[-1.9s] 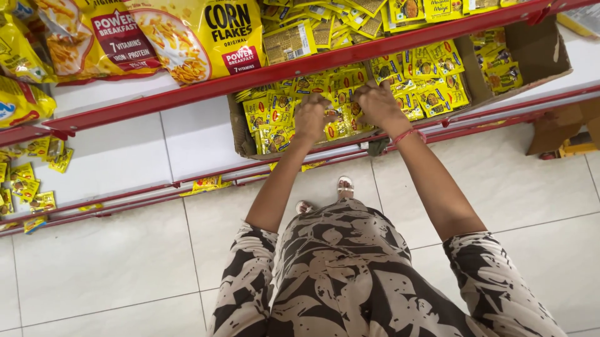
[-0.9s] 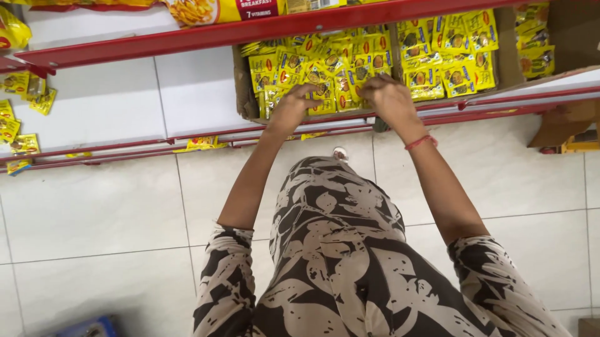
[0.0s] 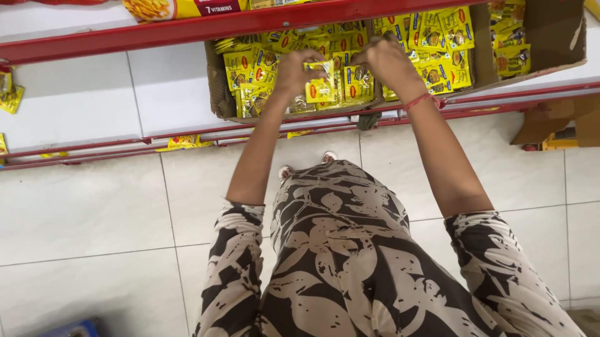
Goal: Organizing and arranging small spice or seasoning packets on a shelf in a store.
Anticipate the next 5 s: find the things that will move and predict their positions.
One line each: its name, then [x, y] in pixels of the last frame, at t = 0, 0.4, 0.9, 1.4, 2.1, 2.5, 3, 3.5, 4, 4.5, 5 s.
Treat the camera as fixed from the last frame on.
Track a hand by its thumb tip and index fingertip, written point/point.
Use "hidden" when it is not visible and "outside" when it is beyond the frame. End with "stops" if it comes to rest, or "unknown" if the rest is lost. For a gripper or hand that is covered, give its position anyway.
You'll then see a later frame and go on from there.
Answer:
yellow seasoning packet: hidden hidden [290, 75] [314, 70] [343, 86] [332, 93] [332, 93] hidden hidden hidden hidden
yellow seasoning packet: hidden hidden hidden hidden hidden [310, 64] [311, 71] [340, 74] [340, 81] stops
left hand: [324, 76]/[322, 60] [326, 90]/[323, 66] [276, 104]/[284, 86] [295, 97]/[294, 85] [316, 97]/[317, 72] [307, 100]/[299, 61] [313, 74]/[306, 58] [344, 87]/[342, 63] [335, 87]/[337, 65] [323, 95]/[322, 68] [321, 94]/[324, 67]
right hand: [362, 69]/[355, 65] [357, 82]/[347, 61] [312, 104]/[302, 81] [329, 83]/[330, 61] [352, 97]/[343, 66] [330, 86]/[324, 68] [334, 83]/[329, 65] [354, 79]/[350, 54] [346, 87]/[349, 65] [352, 96]/[350, 67] [352, 90]/[348, 61]

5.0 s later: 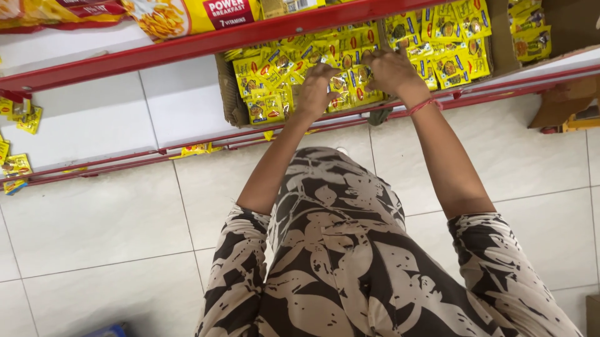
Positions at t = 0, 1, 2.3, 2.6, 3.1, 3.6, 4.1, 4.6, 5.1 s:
cardboard box of yellow seasoning packets: [302, 73] [313, 75] [311, 76] [310, 83] [315, 85] stops
left hand: [337, 97]/[339, 70] [346, 125]/[333, 110] [342, 133]/[329, 135] [343, 144]/[328, 144] [339, 99]/[338, 91] [332, 88]/[326, 66] [333, 111]/[318, 68] [342, 86]/[335, 56] [365, 115]/[356, 90]
right hand: [369, 91]/[363, 62] [355, 98]/[364, 95] [350, 111]/[359, 115] [352, 117]/[360, 124] [362, 90]/[364, 74] [354, 63]/[363, 38] [339, 67]/[344, 52] [369, 59]/[376, 45] [379, 90]/[377, 74]

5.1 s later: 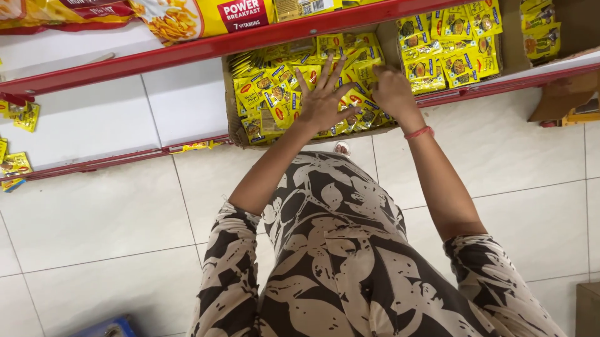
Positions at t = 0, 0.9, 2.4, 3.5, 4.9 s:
yellow seasoning packet: [367, 79] [345, 103] hidden hidden hidden
left hand: [361, 111]/[352, 85] [342, 131]/[347, 87] [335, 53]/[335, 54] [327, 53]/[320, 43] [354, 75]/[352, 64]
right hand: [375, 85]/[374, 69] [360, 111]/[367, 99] [372, 43]/[374, 44] [358, 48]/[346, 40] [376, 40]/[380, 26]

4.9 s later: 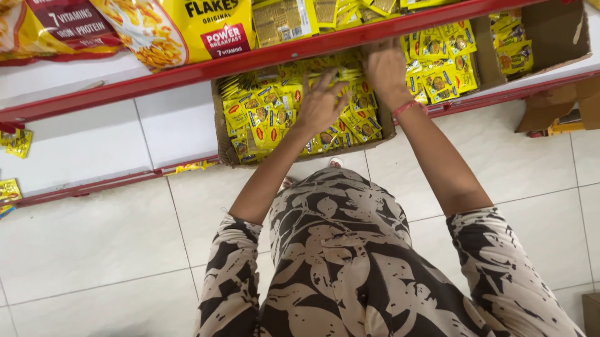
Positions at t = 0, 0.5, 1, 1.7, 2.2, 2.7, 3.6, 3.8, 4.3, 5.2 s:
cardboard box of yellow seasoning packets: [303, 106] [301, 104] [300, 94] [295, 82] [287, 77] [286, 74] [296, 75] [282, 94] stops
left hand: [348, 91]/[345, 81] [359, 148]/[358, 133] [358, 128]/[355, 119] [324, 121]/[340, 114] [300, 116]/[314, 103] [298, 109]/[308, 99] [317, 120]/[317, 112] [324, 107]/[323, 106] [339, 112]/[337, 106] [290, 102]/[288, 89]
right hand: [366, 58]/[370, 44] [374, 50]/[376, 41] [374, 31]/[374, 32] [349, 91]/[353, 86] [336, 113]/[339, 101] [342, 108]/[336, 104] [343, 119]/[348, 107] [340, 98]/[342, 94] [358, 89]/[353, 90] [300, 118]/[314, 102]

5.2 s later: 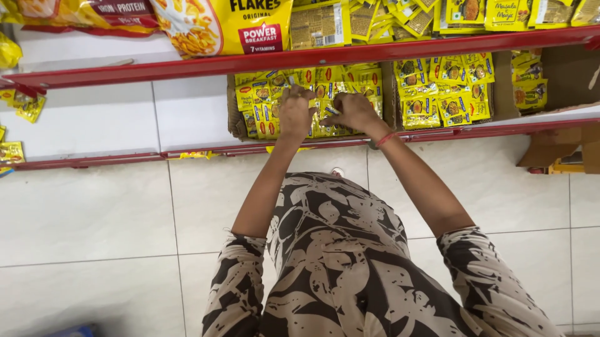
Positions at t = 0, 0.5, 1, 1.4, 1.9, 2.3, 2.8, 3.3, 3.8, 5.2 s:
yellow seasoning packet: [328, 110] [361, 110] [364, 112] [374, 112] [371, 116] [370, 116] [371, 117] [370, 117] [368, 118] hidden
left hand: [316, 108]/[316, 95] [331, 112]/[332, 95] [352, 121]/[349, 120] [345, 132]/[342, 131] [355, 128]/[352, 125] [352, 116]/[356, 104] [355, 117]/[359, 97] [355, 124]/[353, 107] [324, 105]/[321, 102] [363, 121]/[355, 112]
right hand: [323, 125]/[338, 111] [370, 111]/[366, 96] [377, 94]/[367, 88] [374, 99]/[375, 92] [376, 102]/[369, 102] [376, 109]/[369, 99] [382, 122]/[373, 94] [371, 110]/[364, 101] [325, 92]/[348, 74] [375, 119]/[366, 96]

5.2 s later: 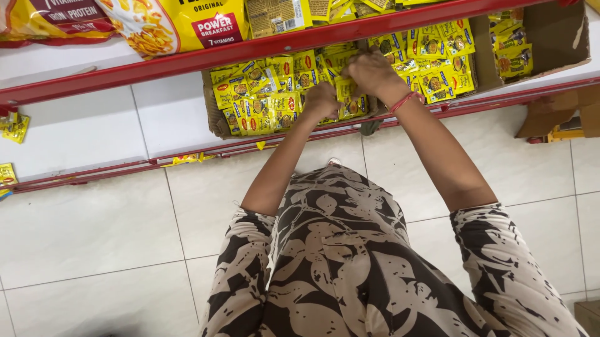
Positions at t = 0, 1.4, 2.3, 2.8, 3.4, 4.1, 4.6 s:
yellow seasoning packet: hidden [311, 80] [345, 76] [349, 90] [350, 90] stops
left hand: [343, 104]/[336, 96] [305, 89]/[301, 85] [339, 85]/[335, 82] [342, 100]/[333, 91] [346, 105]/[339, 94] [298, 85]/[294, 76] [263, 92]/[259, 68]
right hand: [356, 100]/[344, 78] [316, 74]/[325, 54] [356, 84]/[360, 70] [361, 94]/[352, 67] [366, 95]/[354, 67] [312, 95]/[308, 81] [292, 105]/[292, 86]

